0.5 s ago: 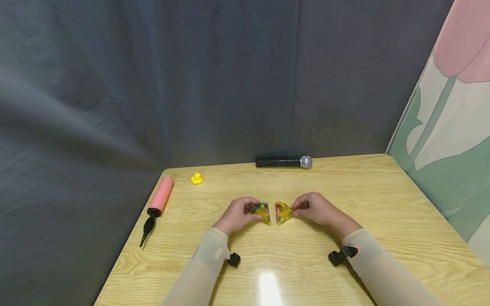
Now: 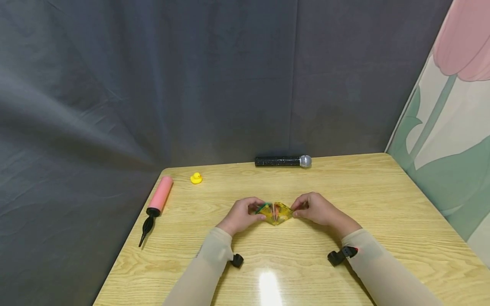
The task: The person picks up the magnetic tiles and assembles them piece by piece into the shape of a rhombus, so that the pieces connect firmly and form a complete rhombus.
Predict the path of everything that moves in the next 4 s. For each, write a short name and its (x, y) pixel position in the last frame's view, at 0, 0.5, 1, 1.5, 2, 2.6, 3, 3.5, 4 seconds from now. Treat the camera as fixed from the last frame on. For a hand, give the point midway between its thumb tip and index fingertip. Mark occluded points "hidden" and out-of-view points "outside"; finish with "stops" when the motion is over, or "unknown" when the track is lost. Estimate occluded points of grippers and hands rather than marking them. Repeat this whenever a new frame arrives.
right hand: (298, 212) (297, 213) (298, 213) (297, 209) (296, 208) (298, 205) (300, 202) stops

